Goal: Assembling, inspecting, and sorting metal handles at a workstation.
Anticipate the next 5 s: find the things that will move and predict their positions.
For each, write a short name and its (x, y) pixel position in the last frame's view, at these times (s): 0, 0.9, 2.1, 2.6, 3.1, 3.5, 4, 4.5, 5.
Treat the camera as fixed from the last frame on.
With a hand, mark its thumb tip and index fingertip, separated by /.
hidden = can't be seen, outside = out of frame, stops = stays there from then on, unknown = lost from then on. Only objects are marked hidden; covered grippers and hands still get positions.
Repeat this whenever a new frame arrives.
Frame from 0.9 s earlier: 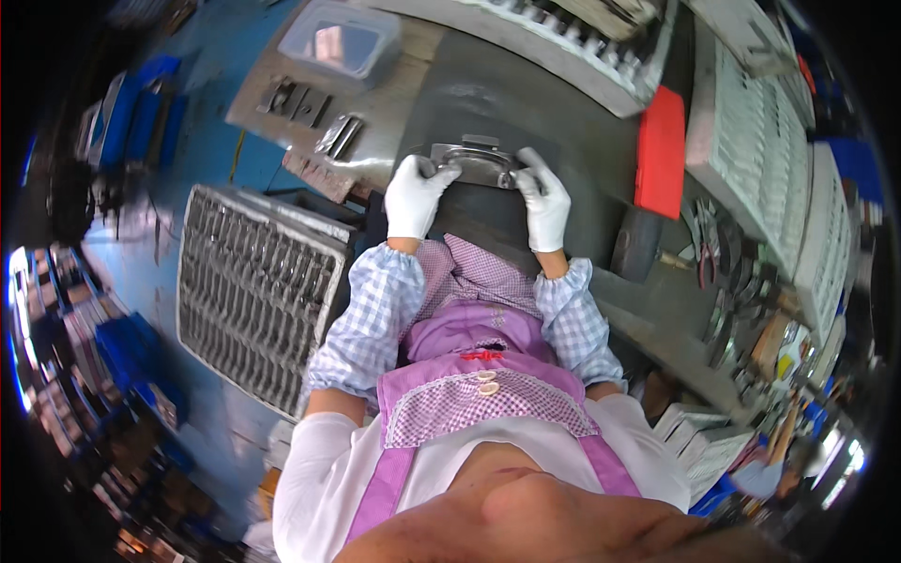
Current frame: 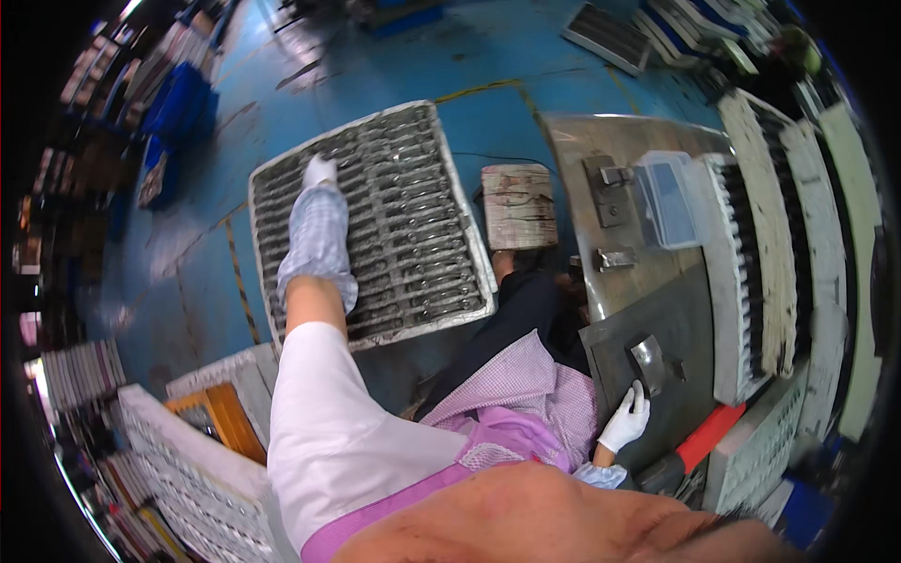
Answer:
white foam slotted tray: (760, 443) (760, 443) (763, 461) (754, 498) (706, 545) (696, 532) (699, 524) (682, 511) (686, 508)
left hand: (325, 158)/(318, 153) (549, 262)/(554, 248) (628, 445)/(635, 443) (638, 466)/(642, 463) (684, 465)/(690, 454) (723, 433)/(731, 405) (707, 458)/(721, 434) (703, 492)/(707, 500) (689, 508)/(696, 502)
right hand: (631, 388)/(637, 380) (688, 444)/(690, 438) (751, 431)/(749, 434) (745, 515)/(756, 511) outside outside outside outside outside

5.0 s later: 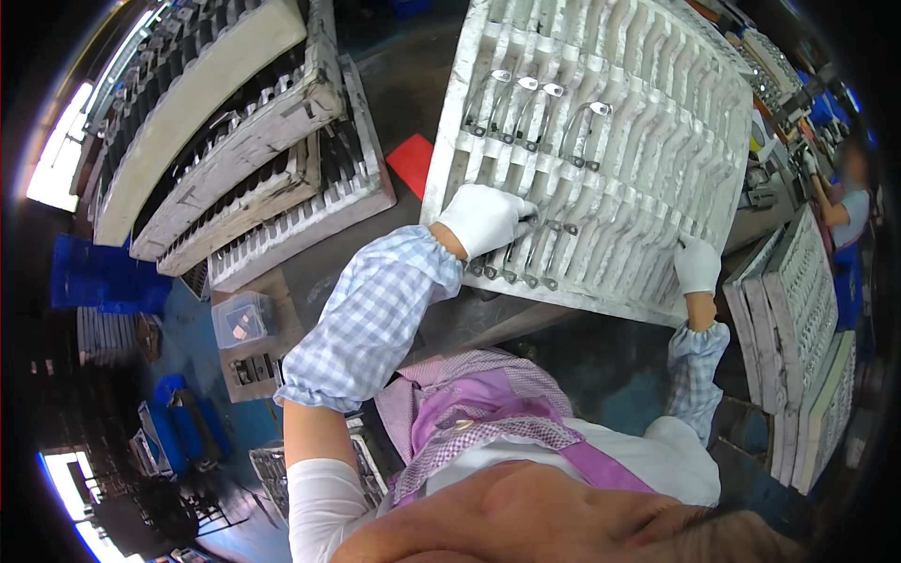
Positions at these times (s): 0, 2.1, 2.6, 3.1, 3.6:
white foam slotted tray: (595, 158) (591, 156) (592, 156) (559, 200) (559, 200)
small bunch of curved metal handles: hidden (280, 327) (267, 333) (377, 374) (339, 342)
left hand: (528, 230)/(527, 209) (286, 324)/(284, 318) (269, 353)/(257, 342) (353, 394)/(351, 372) (338, 356)/(333, 352)
right hand: (679, 243)/(679, 234) (713, 224)/(713, 212) (697, 174)/(708, 165) (397, 374)/(376, 375) (347, 338)/(345, 330)

